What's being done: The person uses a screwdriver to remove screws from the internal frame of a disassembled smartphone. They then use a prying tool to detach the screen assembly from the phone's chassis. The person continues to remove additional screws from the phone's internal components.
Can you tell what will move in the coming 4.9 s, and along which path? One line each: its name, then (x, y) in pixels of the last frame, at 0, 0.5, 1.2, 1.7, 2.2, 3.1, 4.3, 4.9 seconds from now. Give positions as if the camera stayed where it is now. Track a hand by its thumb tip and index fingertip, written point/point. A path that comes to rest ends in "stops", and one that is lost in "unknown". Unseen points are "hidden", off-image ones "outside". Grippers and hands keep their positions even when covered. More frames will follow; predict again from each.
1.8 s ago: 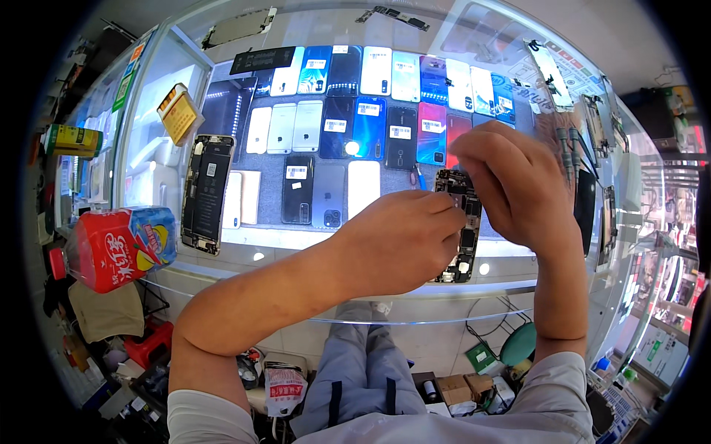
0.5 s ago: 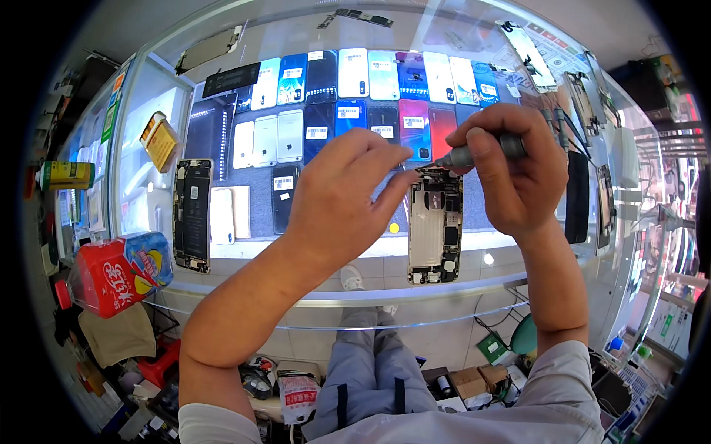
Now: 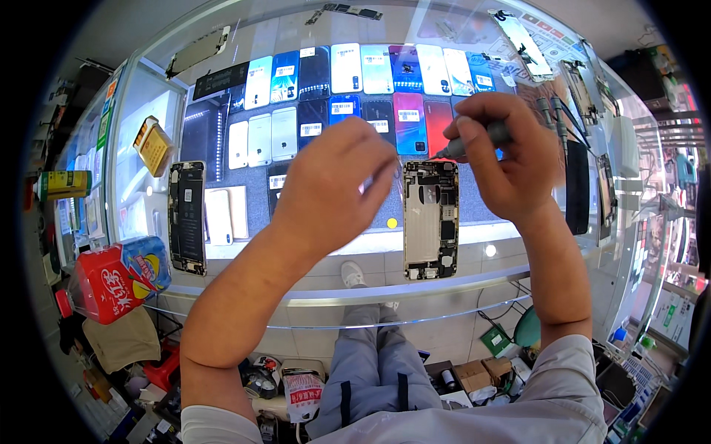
gray precision screwdriver: (474, 141) (471, 145) (426, 153) (458, 149) (465, 151) stops
left hand: (388, 171)/(390, 163) (409, 217)/(413, 210) (410, 213)/(414, 206) (413, 211)/(418, 202) (408, 195)/(411, 188) (391, 173)/(394, 166) (315, 141)/(328, 122) (345, 156)/(354, 137)
right hand: (463, 122)/(460, 107) (460, 128)/(456, 111) (434, 162)/(426, 138) (445, 156)/(434, 123) (450, 138)/(448, 117) (472, 133)/(468, 111) (447, 141)/(446, 125) (453, 139)/(451, 125)

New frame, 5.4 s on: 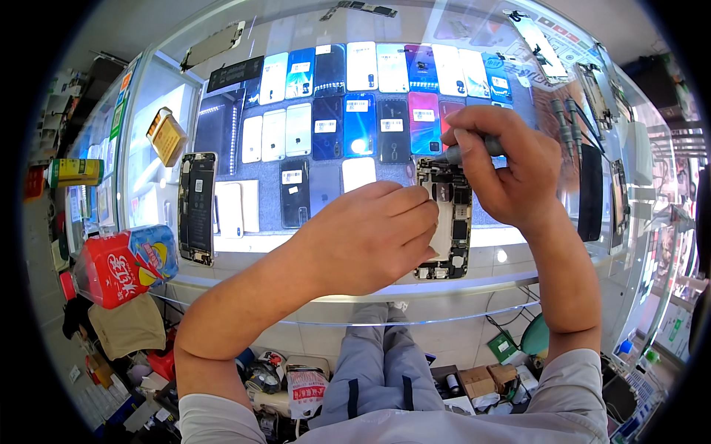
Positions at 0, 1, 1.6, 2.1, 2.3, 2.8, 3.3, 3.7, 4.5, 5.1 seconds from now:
gray precision screwdriver: (469, 151) (441, 156) (452, 151) (487, 149) (482, 154) (471, 146) (449, 164) (470, 152) (499, 157) (501, 145)
left hand: (412, 258)/(427, 231) (421, 248)/(421, 239) (420, 246)/(425, 232) (412, 191)/(417, 165) (409, 181)/(412, 164) (419, 242)/(425, 230) (419, 239)/(425, 226) (422, 238)/(427, 224) (412, 187)/(404, 178) (386, 163)/(387, 156)
right hand: (459, 137)/(455, 122) (436, 162)/(414, 129) (447, 147)/(435, 121) (491, 130)/(483, 106) (486, 128)/(479, 109) (462, 130)/(452, 113) (451, 177)/(418, 137) (450, 165)/(443, 123) (499, 137)/(494, 115) (505, 126)/(499, 107)

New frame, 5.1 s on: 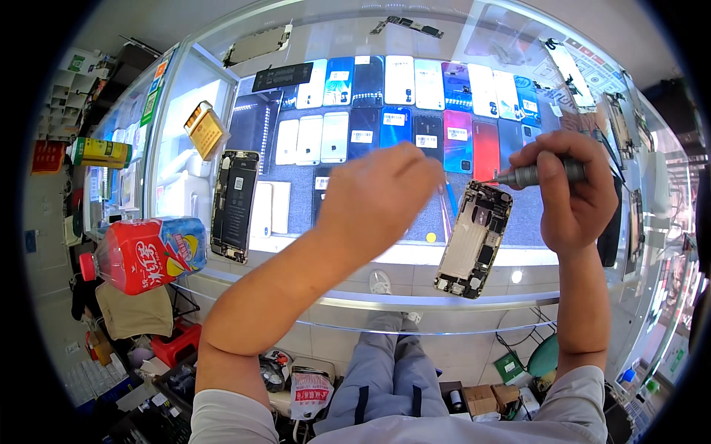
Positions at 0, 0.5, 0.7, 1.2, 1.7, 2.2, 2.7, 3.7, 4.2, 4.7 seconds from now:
gray precision screwdriver: (537, 174) (538, 173) (535, 178) (521, 180) (516, 181) (509, 187) (493, 187) (540, 185) (522, 181) (521, 182)
left hand: (429, 181)/(430, 174) (399, 148)/(404, 135) (393, 147)/(403, 133) (443, 238)/(457, 229) (435, 269)/(457, 252) (439, 267)/(458, 252) (449, 260)/(459, 251) (458, 212)/(461, 198) (451, 242)/(462, 235) (450, 243)/(462, 236)
right hand: (541, 157)/(538, 139) (540, 155)/(536, 141) (526, 164)/(524, 150) (513, 166)/(509, 157) (508, 166)/(506, 154) (498, 176)/(497, 158) (499, 185)/(485, 158) (541, 162)/(534, 143) (517, 162)/(511, 150) (521, 160)/(510, 150)

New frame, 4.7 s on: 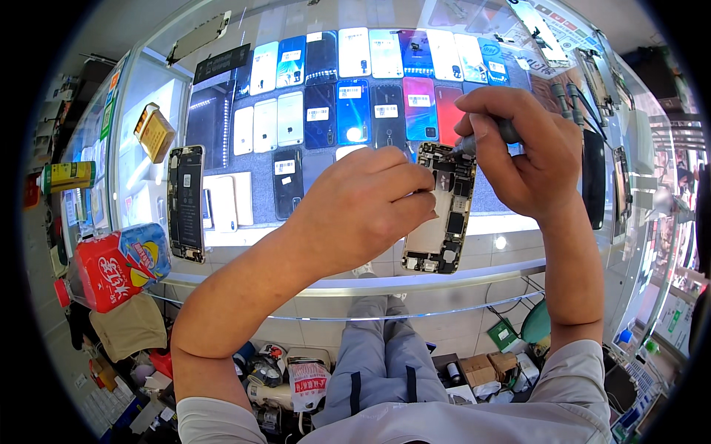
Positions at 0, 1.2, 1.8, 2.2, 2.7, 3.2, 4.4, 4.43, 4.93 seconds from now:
gray precision screwdriver: (485, 139) (476, 154) (482, 144) (497, 156) (512, 129) (495, 133) hidden hidden hidden
left hand: (414, 216)/(425, 207) (422, 210)/(427, 199) (426, 208)/(430, 196) (419, 180)/(418, 167) (380, 130)/(380, 120) (362, 122)/(361, 104) (413, 229)/(419, 219) (413, 229)/(419, 219) (410, 230)/(424, 216)
right hand: (483, 114)/(468, 103) (470, 157)/(455, 131) (473, 133)/(466, 115) (504, 131)/(496, 111) (510, 106)/(502, 88) (485, 113)/(480, 97) (454, 173)/(461, 169) (454, 172)/(461, 169) (454, 165)/(459, 156)

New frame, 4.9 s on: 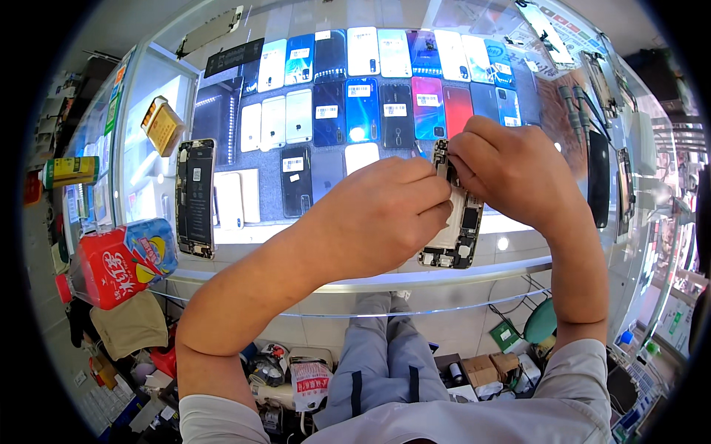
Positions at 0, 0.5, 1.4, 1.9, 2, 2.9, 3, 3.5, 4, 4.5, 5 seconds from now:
gray precision screwdriver: hidden hidden (511, 102) (555, 84) (544, 92) (494, 138) (491, 146) (473, 146) (474, 144) (489, 135) (504, 148)
left hand: (423, 226)/(438, 212) (426, 224)/(440, 212) (425, 225)/(440, 211) (418, 246)/(446, 213) (410, 260)/(448, 214) (432, 268)/(459, 210) (433, 267)/(460, 209) (431, 267)/(453, 218) (433, 264)/(450, 215) (433, 242)/(449, 211) (425, 171)/(428, 158)
right hand: (466, 163)/(471, 154) (461, 168)/(469, 161) (492, 96)/(500, 92) (531, 79)/(525, 58) (528, 90)/(520, 66) (481, 123)/(481, 107) (477, 129)/(475, 114) (464, 154)/(454, 111) (469, 155)/(458, 118) (473, 125)/(471, 105) (492, 134)/(498, 118)

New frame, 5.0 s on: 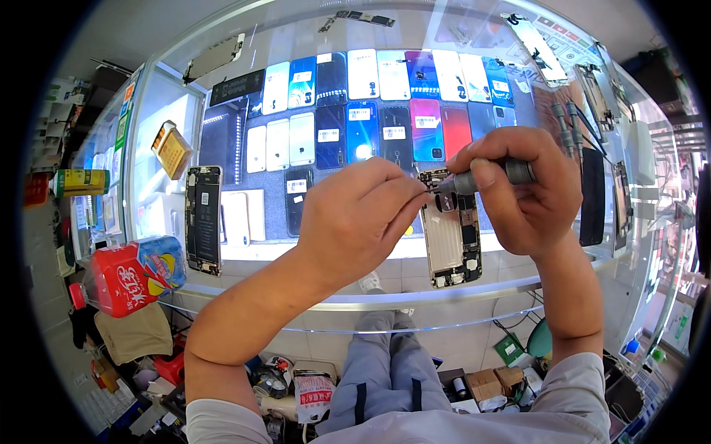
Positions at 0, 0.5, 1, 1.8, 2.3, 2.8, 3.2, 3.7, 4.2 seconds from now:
gray precision screwdriver: (485, 178) (508, 140) (466, 179) (400, 238) (419, 288) (423, 259) stops
black metal tweezers: (588, 128) (588, 128) (588, 128) (580, 120) (606, 97) (480, 164) (462, 180) (464, 173) (459, 173)
left hand: (415, 198)/(417, 186) (387, 136)/(387, 127) (400, 168)/(404, 153) (408, 231)/(422, 218) (404, 273)/(445, 258) (399, 254)/(437, 226) stops
right hand: (474, 165)/(478, 150) (505, 119)/(504, 105) (471, 158)/(457, 142) (590, 112)/(588, 100) (603, 94)/(603, 79) (488, 176)/(470, 152) (490, 185)/(467, 163) (495, 182)/(469, 157) (492, 189)/(465, 161)

